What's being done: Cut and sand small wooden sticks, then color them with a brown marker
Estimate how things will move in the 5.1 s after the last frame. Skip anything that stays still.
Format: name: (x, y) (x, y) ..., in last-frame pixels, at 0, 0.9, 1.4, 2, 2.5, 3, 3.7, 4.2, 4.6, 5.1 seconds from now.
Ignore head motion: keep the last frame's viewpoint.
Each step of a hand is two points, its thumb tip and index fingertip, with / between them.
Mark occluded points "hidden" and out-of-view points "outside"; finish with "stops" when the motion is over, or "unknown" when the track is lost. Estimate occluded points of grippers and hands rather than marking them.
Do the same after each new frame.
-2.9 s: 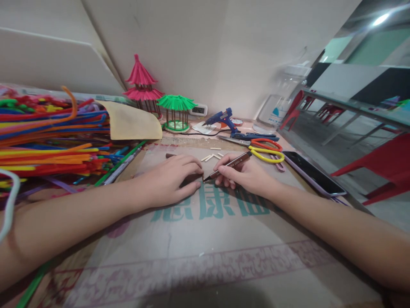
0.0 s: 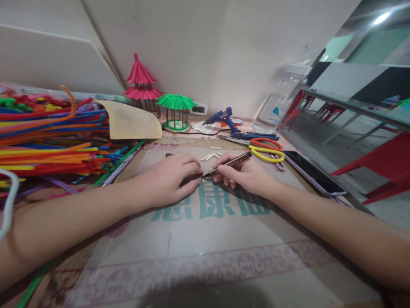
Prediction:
brown marker: (227, 165) (227, 166) (227, 166) (227, 165) (227, 167) (226, 168) (227, 166) (227, 166) (226, 167) (235, 157)
right hand: (213, 169)/(216, 170) (214, 171)/(215, 172) (214, 171)/(215, 171) (214, 170)/(215, 171) (213, 171)/(215, 172) (213, 171)/(214, 172) (213, 170)/(214, 171) (213, 171)/(214, 172) (213, 171)/(215, 173) (222, 156)/(222, 160)

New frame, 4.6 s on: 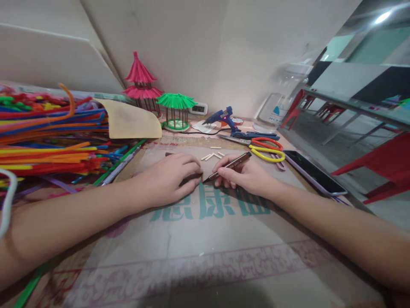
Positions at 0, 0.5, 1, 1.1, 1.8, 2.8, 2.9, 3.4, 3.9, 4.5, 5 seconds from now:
brown marker: (227, 167) (235, 157) (229, 162) (229, 162) (228, 165) (234, 154) (234, 153) (234, 153) (237, 152) (237, 153) (234, 156)
small wooden stick, brown-tinted: (202, 178) (204, 177) (203, 178) (203, 178) (204, 179) (205, 172) (204, 172) hidden hidden hidden (186, 151)
small pale wooden stick: (205, 157) (205, 157) (205, 157) (205, 157) (205, 157) (205, 157) (205, 157) (205, 157) (206, 158) (202, 167) (205, 170)
left hand: (200, 180)/(202, 178) (200, 182)/(203, 176) (200, 181)/(206, 175) (200, 181)/(206, 175) (200, 181)/(207, 175) (205, 184)/(203, 169) (206, 181)/(203, 170) (195, 161)/(197, 145) (205, 162)/(212, 157) (205, 177)/(200, 166) (200, 186)/(202, 180)
right hand: (214, 171)/(215, 173) (222, 156)/(223, 160) (217, 166)/(216, 166) (216, 166)/(215, 166) (216, 167)/(216, 169) (223, 150)/(222, 155) (224, 150)/(222, 155) (223, 152)/(222, 155) (225, 150)/(222, 154) (225, 151)/(223, 154) (222, 154)/(227, 157)

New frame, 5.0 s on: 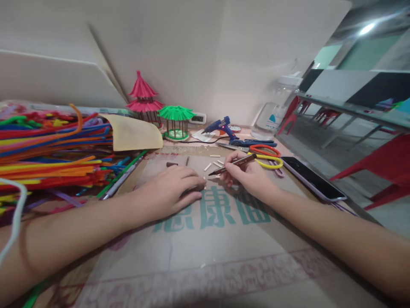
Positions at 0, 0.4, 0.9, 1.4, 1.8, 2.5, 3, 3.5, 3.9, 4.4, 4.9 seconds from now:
brown marker: (233, 165) (228, 169) (228, 169) (228, 170) (228, 170) (228, 174) (227, 170) (227, 174) stops
left hand: (201, 195)/(203, 189) (201, 195)/(205, 190) (201, 193)/(206, 191) (199, 194)/(205, 191) (200, 192)/(207, 179) stops
right hand: (221, 164)/(227, 166) (218, 172)/(219, 171) (216, 171)/(219, 171) (217, 174)/(219, 174) (216, 173)/(218, 174) (217, 176)/(219, 178) (216, 173)/(218, 173) (216, 179)/(218, 180) (218, 174)/(220, 176) (217, 177)/(219, 178) (216, 177)/(219, 178)

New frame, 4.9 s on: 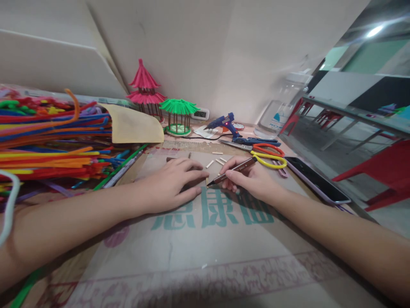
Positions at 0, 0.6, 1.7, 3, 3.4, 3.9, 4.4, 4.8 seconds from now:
brown marker: (232, 171) (232, 171) (233, 169) (234, 161) stops
small pale wooden stick: (207, 181) (207, 183) (219, 187) (206, 177) (214, 180) (202, 179) (191, 179) (201, 179)
left hand: (202, 189)/(210, 178) (201, 189)/(210, 178) (201, 190)/(210, 181) (200, 187)/(201, 189) (203, 195)/(214, 191) (203, 191)/(206, 184) (187, 185)/(200, 178) (199, 182)/(209, 179)
right hand: (220, 174)/(222, 176) (220, 175)/(222, 176) (222, 171)/(224, 173) (227, 161)/(222, 162) stops

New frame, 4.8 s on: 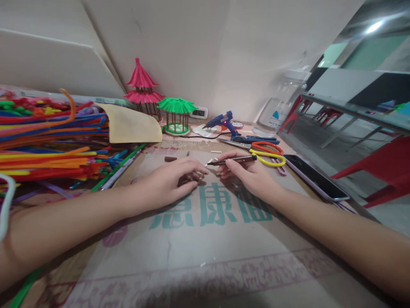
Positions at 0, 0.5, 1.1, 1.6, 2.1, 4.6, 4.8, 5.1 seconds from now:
small pale wooden stick: (199, 178) (212, 179) (206, 180) (201, 182) (201, 183) (201, 179) stops
left hand: (197, 181)/(207, 177) (201, 194)/(213, 190) (201, 201)/(210, 197) (199, 186)/(204, 179) (198, 185)/(205, 183) unknown
right hand: (223, 160)/(220, 162) (225, 159)/(221, 159) (223, 160)/(219, 161) (226, 161)/(222, 163) (219, 170)/(218, 172) (226, 159)/(225, 162) (226, 160)/(220, 163) (223, 162)/(218, 167)

